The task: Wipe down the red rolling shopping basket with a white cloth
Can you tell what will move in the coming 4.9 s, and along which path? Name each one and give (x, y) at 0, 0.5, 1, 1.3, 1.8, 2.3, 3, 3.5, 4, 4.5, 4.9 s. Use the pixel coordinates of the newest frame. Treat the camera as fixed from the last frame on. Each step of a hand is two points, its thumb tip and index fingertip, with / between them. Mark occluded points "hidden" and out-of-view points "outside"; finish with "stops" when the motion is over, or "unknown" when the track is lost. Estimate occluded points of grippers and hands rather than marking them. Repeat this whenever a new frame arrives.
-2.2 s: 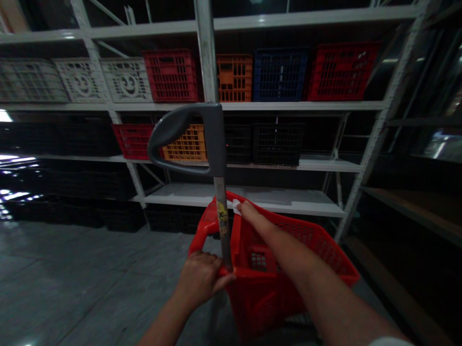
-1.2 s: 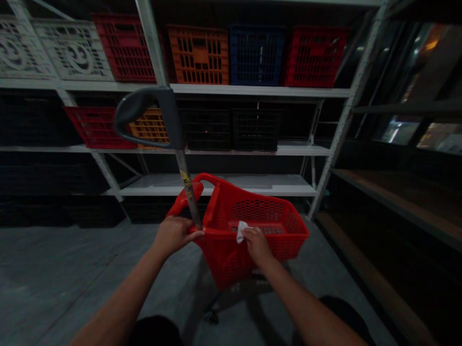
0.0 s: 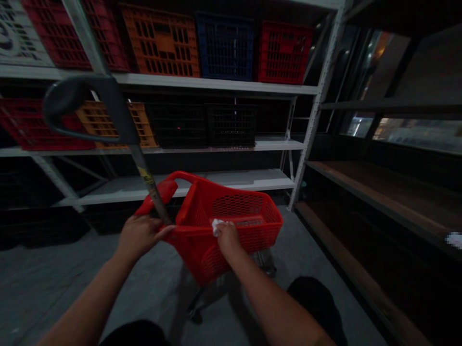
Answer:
white cloth: (217, 227) (228, 227) (275, 221) (230, 227) (198, 252) (208, 281) (227, 279) (210, 254) (199, 257) (216, 266) (213, 252)
left hand: (173, 228)/(162, 229) (173, 226)/(159, 229) (174, 225)/(161, 227) (174, 225)/(161, 229) (197, 257)/(197, 242) (212, 267)/(214, 274) (223, 271)/(227, 277) (199, 253)/(207, 248) (191, 251)/(202, 245) (211, 272)/(213, 271) (215, 268)/(220, 253)
right hand: (218, 231)/(213, 233) (231, 230)/(225, 228) (278, 224)/(272, 219) (233, 229)/(227, 227) (206, 256)/(205, 252) (226, 212)/(229, 215) (219, 199)/(223, 201) (223, 250)/(220, 246) (221, 268)/(228, 233) (221, 257)/(219, 259) (219, 258)/(220, 244)

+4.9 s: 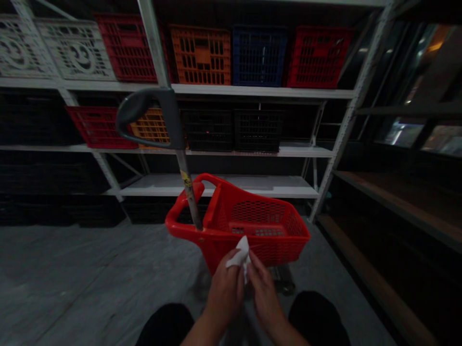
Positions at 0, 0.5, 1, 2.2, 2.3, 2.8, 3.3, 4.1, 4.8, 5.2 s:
white cloth: (240, 257) (238, 221) (238, 231) (238, 229) (230, 228) (233, 229) (232, 229) (251, 231) (287, 235) (259, 231)
left hand: (242, 273)/(246, 258) (195, 232)/(195, 222) (199, 223)/(195, 228) (198, 221)/(195, 225) (198, 221)/(195, 224) (197, 221)/(196, 224) (198, 220)/(195, 224) (197, 217)/(191, 221) (198, 215)/(191, 218) (195, 212)/(188, 214)
right hand: (248, 264)/(247, 249) (241, 230)/(234, 221) (237, 239)/(227, 228) (247, 236)/(237, 227) (240, 235)/(230, 227) (236, 239)/(227, 229) (237, 238)/(228, 228) (256, 240)/(247, 231) (289, 241)/(281, 232) (265, 238)/(257, 229)

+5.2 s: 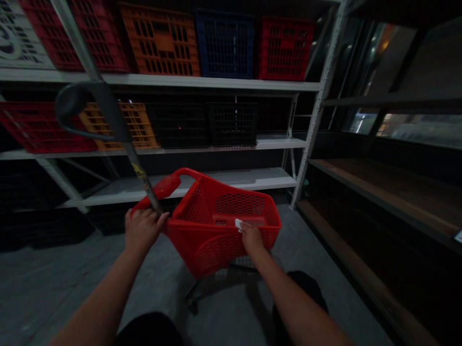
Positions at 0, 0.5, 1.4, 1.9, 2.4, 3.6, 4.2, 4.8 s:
red rolling shopping basket: (219, 223) (217, 219) (213, 219) (213, 218) (212, 218) (210, 218) (210, 219) (212, 228)
white cloth: (239, 225) (248, 225) (259, 241) (253, 242) (267, 233) (263, 225) (268, 215) (265, 226)
left hand: (168, 215)/(160, 218) (225, 226)/(223, 222) (221, 231)/(215, 230) (221, 230)/(216, 230) (221, 229)/(219, 228) (247, 238)/(245, 245) (244, 243)/(241, 251) (231, 257)/(226, 265)
right hand: (245, 231)/(236, 223) (253, 233)/(244, 224) (263, 248)/(255, 240) (256, 247)/(250, 243) (270, 236)/(266, 229) (265, 227)/(262, 226) (270, 217)/(267, 216) (269, 227)/(265, 228)

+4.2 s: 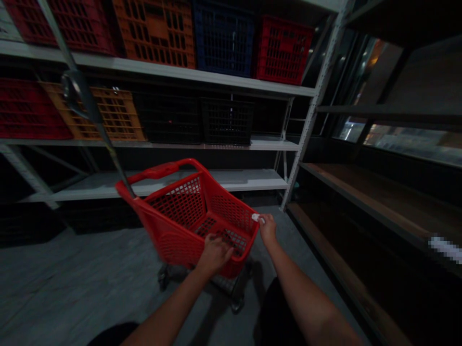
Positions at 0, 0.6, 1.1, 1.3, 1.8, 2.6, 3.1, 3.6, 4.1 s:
red rolling shopping basket: (197, 221) (198, 230) (194, 234) (192, 235) (194, 232) (200, 229) (194, 232) (199, 236) (207, 235)
white cloth: (258, 218) (255, 230) (245, 240) (240, 245) (240, 246) (233, 246) (225, 231) (230, 254) (226, 255)
left hand: (232, 247)/(228, 256) (217, 262)/(212, 271) (231, 259)/(224, 263) (233, 265)/(225, 273) (228, 266)/(219, 273) (222, 266)/(213, 272) (211, 274)/(202, 280) (209, 285)/(200, 289) (213, 284)/(209, 281)
right hand: (260, 219)/(257, 219) (258, 230)/(255, 231) (248, 244)/(247, 244) (242, 247)/(242, 247) (239, 246)/(237, 244) (234, 246)/(231, 246) (228, 233)/(224, 233) (231, 260)/(229, 254) (233, 253)/(230, 251)

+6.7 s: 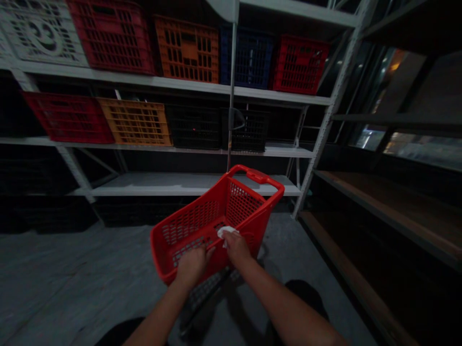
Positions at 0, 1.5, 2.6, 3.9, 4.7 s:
red rolling shopping basket: (214, 231) (221, 233) (213, 227) (202, 234) (193, 245)
white cloth: (226, 233) (253, 223) (274, 215) hidden (254, 177)
left hand: (211, 250)/(203, 252) (210, 257)/(206, 251) (248, 220)/(243, 223) (239, 234)/(234, 229) (238, 243)/(233, 240)
right hand: (227, 239)/(219, 234) (255, 226)/(249, 222) (278, 218)/(274, 214) unknown

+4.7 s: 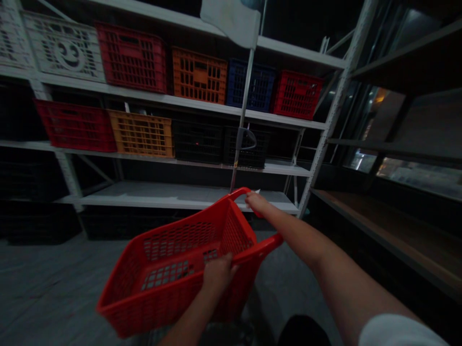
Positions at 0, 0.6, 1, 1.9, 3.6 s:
red rolling shopping basket: (186, 267) (184, 271) (189, 262) (174, 261) (186, 243)
white cloth: (254, 194) (238, 199) (261, 207) (252, 201) (248, 221)
left hand: (235, 266)/(230, 262) (235, 269)/(231, 263) (235, 264)/(229, 259) (206, 274)/(204, 270) (222, 261)/(209, 259)
right hand: (247, 202)/(248, 206) (241, 206)/(241, 207) (263, 220)/(261, 224) (254, 201)/(250, 202) (248, 225)/(246, 222)

